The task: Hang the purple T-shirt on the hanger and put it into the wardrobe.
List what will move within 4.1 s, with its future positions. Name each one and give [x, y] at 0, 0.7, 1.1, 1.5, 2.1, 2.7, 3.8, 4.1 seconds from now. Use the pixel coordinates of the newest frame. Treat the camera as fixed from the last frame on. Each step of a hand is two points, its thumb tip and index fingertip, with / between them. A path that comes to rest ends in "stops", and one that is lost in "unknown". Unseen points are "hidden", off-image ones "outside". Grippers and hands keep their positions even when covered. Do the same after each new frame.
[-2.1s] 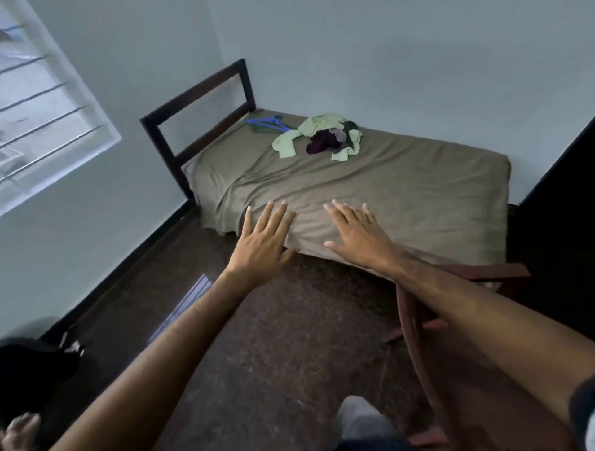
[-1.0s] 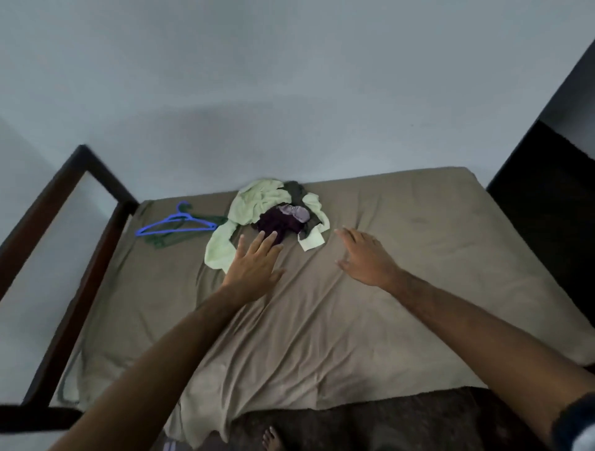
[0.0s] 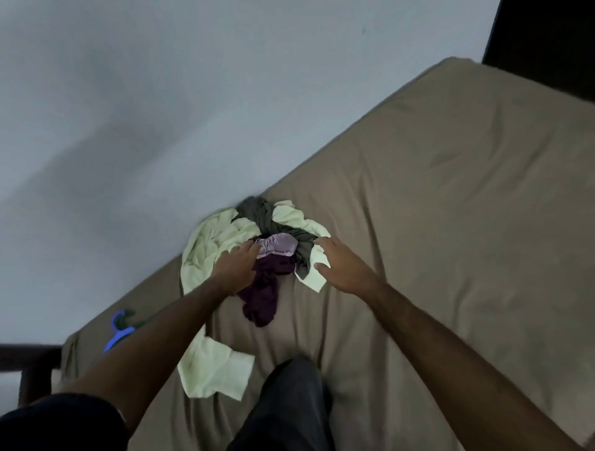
purple T-shirt with tree print: [270, 272] [259, 286] [248, 351] outside [400, 406] [417, 384] outside outside
left hand: [252, 274]/[257, 249] [267, 258]/[260, 262] [242, 290]/[235, 282] [252, 329]/[269, 285] [346, 300]/[362, 284] [409, 365]/[421, 356] outside outside
right hand: [317, 265]/[317, 246] [282, 264]/[284, 264] [305, 350]/[288, 348] outside outside/[508, 436] [404, 388]/[406, 395] unknown

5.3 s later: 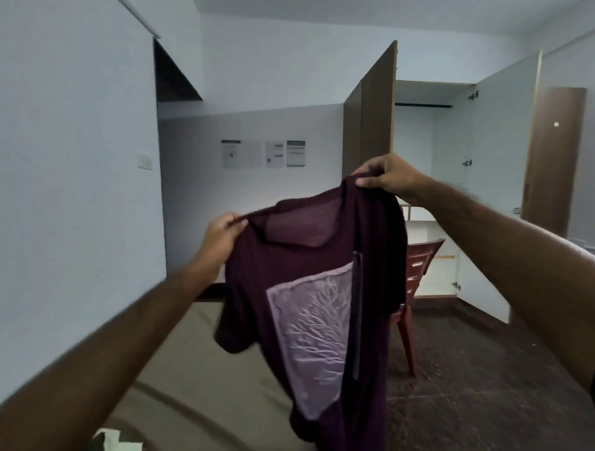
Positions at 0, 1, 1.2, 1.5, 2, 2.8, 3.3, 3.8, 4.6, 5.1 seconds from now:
purple T-shirt with tree print: [321, 321] [181, 328] [173, 320] [182, 322] [212, 323] [203, 337] [181, 343] [73, 374] [69, 362] [92, 357]
left hand: [246, 226]/[249, 230] [95, 127]/[90, 151] [73, 119]/[78, 136] [83, 121]/[84, 144] [120, 145]/[114, 165] [88, 176]/[99, 204] [80, 181]/[84, 201] [125, 167]/[119, 182] [71, 129]/[71, 145] [121, 156]/[112, 165]
right hand: [358, 185]/[354, 181] [309, 170]/[302, 170] [301, 170]/[289, 174] [281, 174]/[285, 182] [316, 160]/[317, 165] [275, 178]/[271, 162] [274, 161]/[268, 178] [232, 250]/[234, 253] [136, 312]/[115, 325] [133, 293]/[120, 254]

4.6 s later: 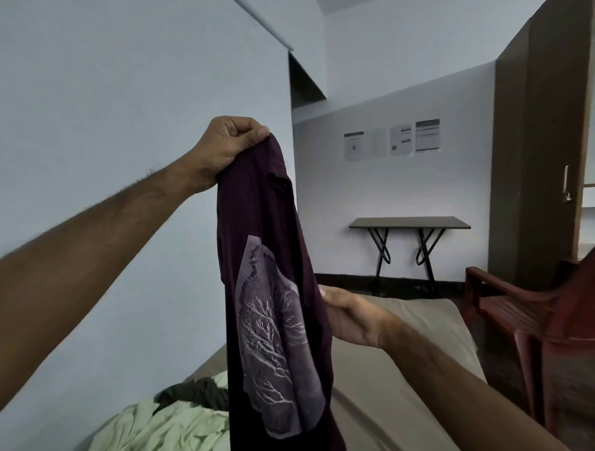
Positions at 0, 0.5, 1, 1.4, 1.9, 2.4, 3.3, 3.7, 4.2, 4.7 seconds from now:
purple T-shirt with tree print: [274, 325] [283, 325] [286, 325] [292, 313] [361, 274] [338, 290] [372, 432] outside [376, 438] [377, 426]
left hand: [269, 134]/[269, 147] [298, 152]/[291, 162] [299, 144]/[294, 151] [264, 141]/[258, 148] [255, 110]/[251, 122] [235, 120]/[230, 133] [337, 311]/[331, 313] [335, 334]/[330, 335] outside/[333, 442] outside
right hand: [310, 291]/[291, 301] [310, 274]/[301, 239] [325, 297]/[321, 289] [393, 252]/[391, 248] [451, 131]/[447, 110] [437, 120]/[441, 145] [413, 336]/[425, 338] [411, 350]/[426, 351] [448, 447]/[448, 428] outside

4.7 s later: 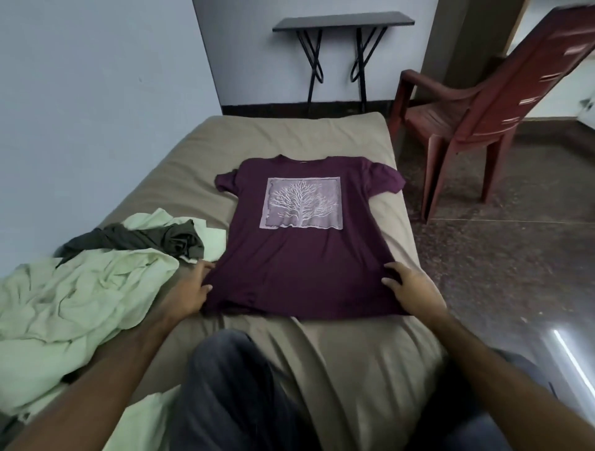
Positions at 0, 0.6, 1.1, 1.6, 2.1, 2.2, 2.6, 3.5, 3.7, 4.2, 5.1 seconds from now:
blue plastic hanger: hidden outside outside outside [41, 340] [117, 289] [290, 186] [315, 123] [295, 141] [315, 151] [304, 160]
left hand: [210, 290]/[212, 272] [188, 322]/[192, 310] outside outside outside [3, 173]/[28, 178] [256, 149]/[266, 151] [297, 166]/[296, 163] [295, 159]/[294, 157] [276, 166]/[272, 170] [277, 164]/[283, 155]
right hand: [382, 280]/[385, 266] [380, 305]/[380, 283] [156, 383]/[135, 378] outside [105, 276]/[121, 264] [170, 229]/[186, 235] [327, 159]/[321, 171] [346, 114]/[339, 120] [319, 128]/[315, 134] [326, 135]/[326, 141] [308, 144]/[311, 143]

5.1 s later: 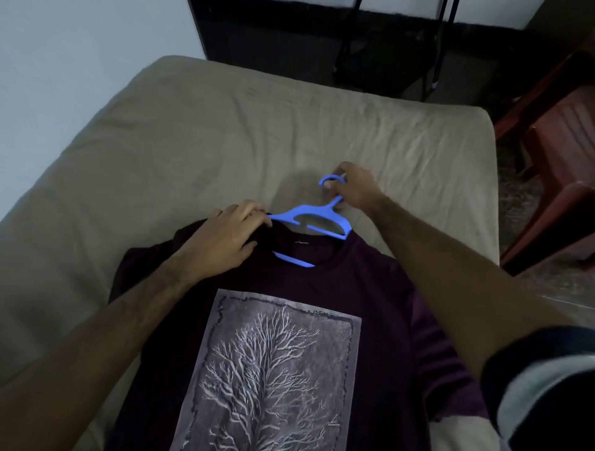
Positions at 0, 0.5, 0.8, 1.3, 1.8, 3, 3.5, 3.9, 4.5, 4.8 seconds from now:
purple T-shirt with tree print: [274, 372] [270, 374] [284, 423] hidden hidden hidden hidden hidden hidden hidden
blue plastic hanger: [311, 228] [310, 231] [322, 218] hidden hidden hidden hidden hidden hidden hidden
left hand: [252, 245]/[266, 225] [257, 233]/[251, 231] [253, 225]/[242, 230] unknown
right hand: [326, 187]/[334, 183] [357, 252]/[363, 249] [380, 240]/[383, 237] unknown

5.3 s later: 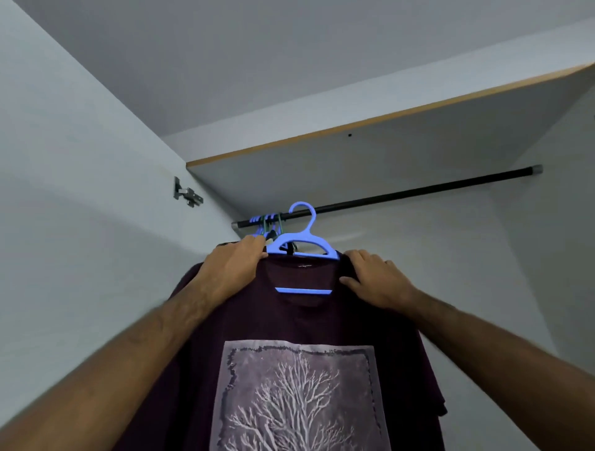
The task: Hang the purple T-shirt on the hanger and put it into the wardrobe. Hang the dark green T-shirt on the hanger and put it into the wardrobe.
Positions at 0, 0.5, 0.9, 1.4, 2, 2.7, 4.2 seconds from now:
purple T-shirt with tree print: [297, 377] [313, 325] [302, 312] [307, 306] [315, 325] [329, 380] hidden
blue plastic hanger: [302, 255] [315, 254] [306, 250] [307, 238] [305, 246] hidden hidden
left hand: [266, 250]/[256, 250] [285, 249]/[286, 245] [279, 241]/[280, 237] [280, 228]/[282, 221] [291, 280]/[286, 259] outside unknown
right hand: [342, 275]/[346, 256] [326, 267]/[328, 249] [316, 267]/[317, 253] [309, 262]/[311, 249] [302, 286]/[302, 264] outside unknown

